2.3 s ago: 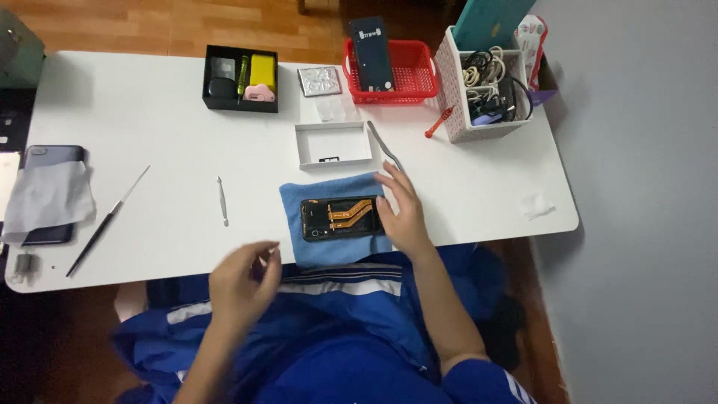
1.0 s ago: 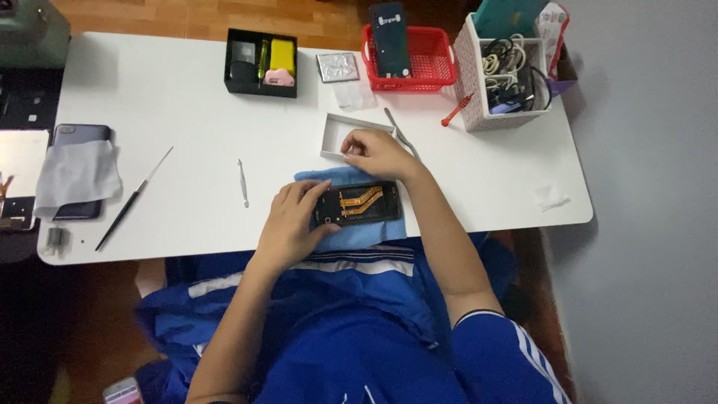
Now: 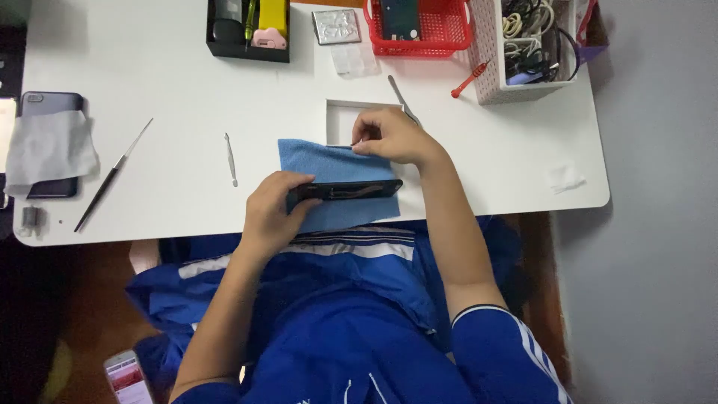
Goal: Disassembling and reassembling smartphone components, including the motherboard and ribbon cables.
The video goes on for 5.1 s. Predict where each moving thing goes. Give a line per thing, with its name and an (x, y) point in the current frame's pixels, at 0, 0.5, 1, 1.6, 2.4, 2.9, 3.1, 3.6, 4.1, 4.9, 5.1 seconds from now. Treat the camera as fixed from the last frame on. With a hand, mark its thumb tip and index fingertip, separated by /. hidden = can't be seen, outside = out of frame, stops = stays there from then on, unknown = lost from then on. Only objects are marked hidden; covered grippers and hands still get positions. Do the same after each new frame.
opened black smartphone with orange ribbon cables: (349, 190) (343, 192) (339, 195) (334, 195) (343, 198) (341, 199) (337, 199) (334, 196) (335, 196) (338, 198) (342, 197)
small black SIM tray: (342, 147) (319, 157) (283, 198) (276, 211) hidden hidden hidden (273, 215) (281, 216) hidden hidden
left hand: (315, 198)/(313, 174) (313, 198)/(310, 180) (312, 198)/(309, 183) (312, 199)/(310, 185) stops
right hand: (353, 149)/(352, 143) (334, 142)/(325, 143) (313, 175)/(300, 170) (310, 178)/(297, 179) (305, 190)/(293, 189) (302, 193)/(287, 192) (307, 192)/(292, 194) (308, 187)/(301, 183) (305, 183)/(302, 184) (308, 184)/(295, 180) (303, 187)/(291, 184)

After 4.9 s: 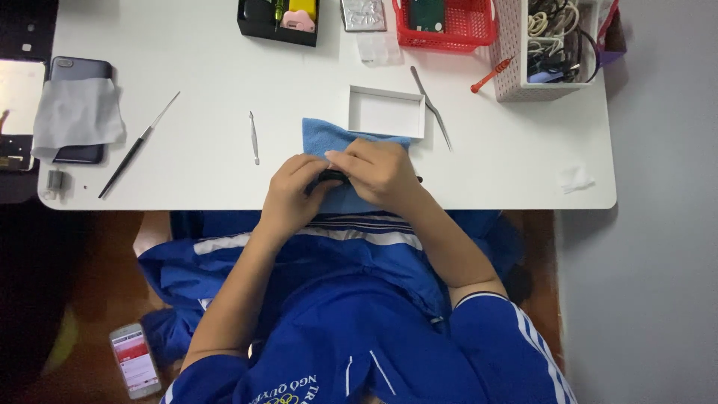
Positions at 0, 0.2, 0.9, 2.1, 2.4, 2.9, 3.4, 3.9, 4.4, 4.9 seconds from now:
opened black smartphone with orange ribbon cables: (359, 178) (361, 179) (365, 179) (364, 163) (363, 158) (361, 157) (364, 156) (366, 157) (364, 158) (362, 161)
shallow white cardboard box: (386, 112) (386, 112) (386, 112) (430, 98) (517, 138) (539, 126) stops
small white wipe: (576, 178) (576, 178) (576, 178) (576, 178) (576, 178) (582, 172) (530, 180) (442, 185) (358, 165) (403, 147)
left hand: (334, 178)/(335, 166) (332, 178)/(334, 168) (325, 178)/(335, 165) (338, 168)/(328, 134) (338, 168)/(324, 132) (336, 167)/(323, 130) (341, 164)/(328, 128) (350, 181)/(331, 126) (337, 182)/(328, 128) (345, 182)/(327, 128)
right hand: (336, 159)/(324, 154) (331, 162)/(319, 158) (330, 179)/(324, 157) (453, 130)/(455, 134) (537, 161)/(539, 164) (562, 177)/(588, 165) (506, 194)/(529, 179) (442, 191)/(435, 182) (372, 170)/(348, 161) (411, 155)/(393, 144)

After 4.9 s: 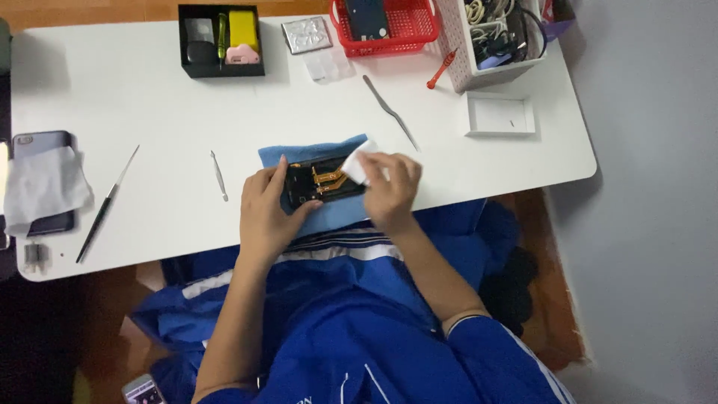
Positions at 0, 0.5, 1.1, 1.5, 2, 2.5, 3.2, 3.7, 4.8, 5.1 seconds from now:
small white wipe: (361, 163) (492, 183) (507, 167) stops
small clear plastic bag of screws: (328, 65) (328, 65) (328, 65) (316, 91) (319, 85) (315, 89) (326, 94) (323, 101) stops
small red screwdriver: (442, 70) (442, 70) (442, 70) (442, 70) (442, 70) (442, 70) (442, 70) (442, 70) (411, 81) (409, 88)
slim silver pry tool: (219, 175) (219, 175) (219, 175) (219, 175) (219, 175) (219, 175) (219, 175) (219, 175) (181, 183) (175, 183)
left hand: (315, 205)/(285, 157) (317, 205)/(288, 159) (320, 201)/(292, 159) (312, 125)/(302, 88) (309, 103)/(310, 95) (297, 79)/(298, 80) (298, 87)/(301, 85) (205, 143)/(199, 129) (186, 213)/(179, 189) (189, 223)/(171, 196)
right hand: (370, 169)/(350, 162) (494, 186)/(482, 172) (369, 137)/(354, 122) (326, 95)/(323, 91) (331, 100)/(328, 96) (335, 100)/(324, 84) (380, 114)/(388, 114) (383, 103)/(400, 105) (413, 68)/(409, 59) (412, 99)/(418, 99)

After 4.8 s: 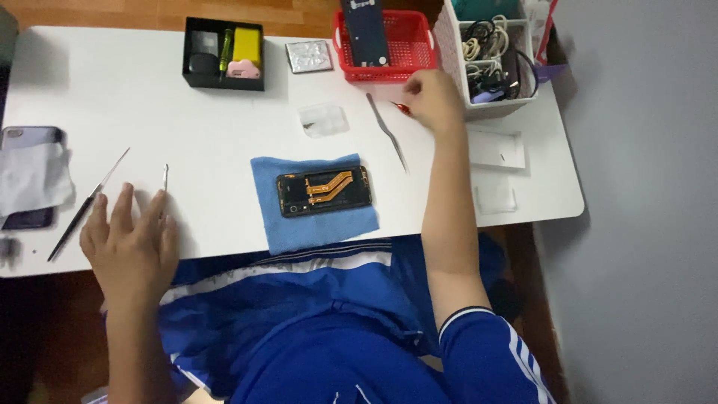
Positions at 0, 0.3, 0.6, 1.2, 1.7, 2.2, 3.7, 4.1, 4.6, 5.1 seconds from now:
small red screwdriver: (406, 109) (403, 116) (395, 81) (321, 93) (328, 90) (328, 107) (328, 111) (325, 108) (336, 96) (329, 110)
small gray metal magnet block: (8, 248) (8, 248) (8, 248) (179, 164) (302, 103) (302, 101) (298, 105) (296, 105) (292, 101) (304, 116)
left hand: (166, 220)/(162, 194) (168, 230)/(152, 201) (37, 234)/outside (101, 153)/(81, 144) (303, 111)/(308, 89) (300, 103)/(304, 91) (308, 108)/(309, 95) (307, 107)/(307, 95) (303, 104)/(300, 89) (310, 117)/(312, 107)
right hand: (408, 97)/(405, 88) (405, 127)/(411, 127) (389, 87)/(395, 84) (324, 98)/(325, 99) (327, 88)/(327, 94) (318, 105)/(322, 106) (318, 110)/(311, 106) (315, 107)/(310, 105) (316, 106)/(320, 91) (308, 117)/(313, 112)

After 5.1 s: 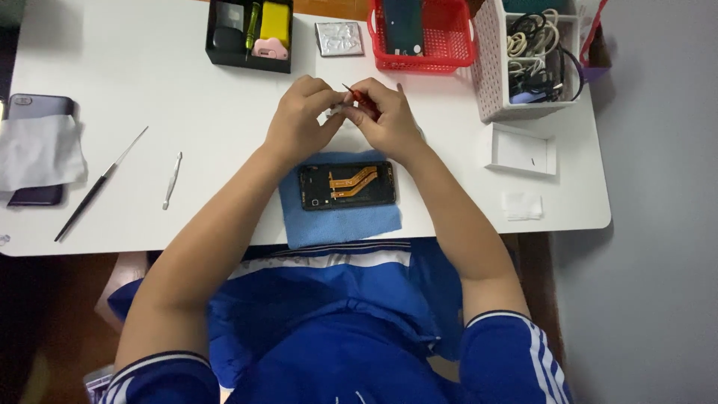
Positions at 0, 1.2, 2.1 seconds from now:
small gray metal magnet block: (335, 105) (307, 73) (311, 77)
left hand: (340, 107)/(345, 97) (318, 75)/(312, 63) (323, 80)/(317, 69)

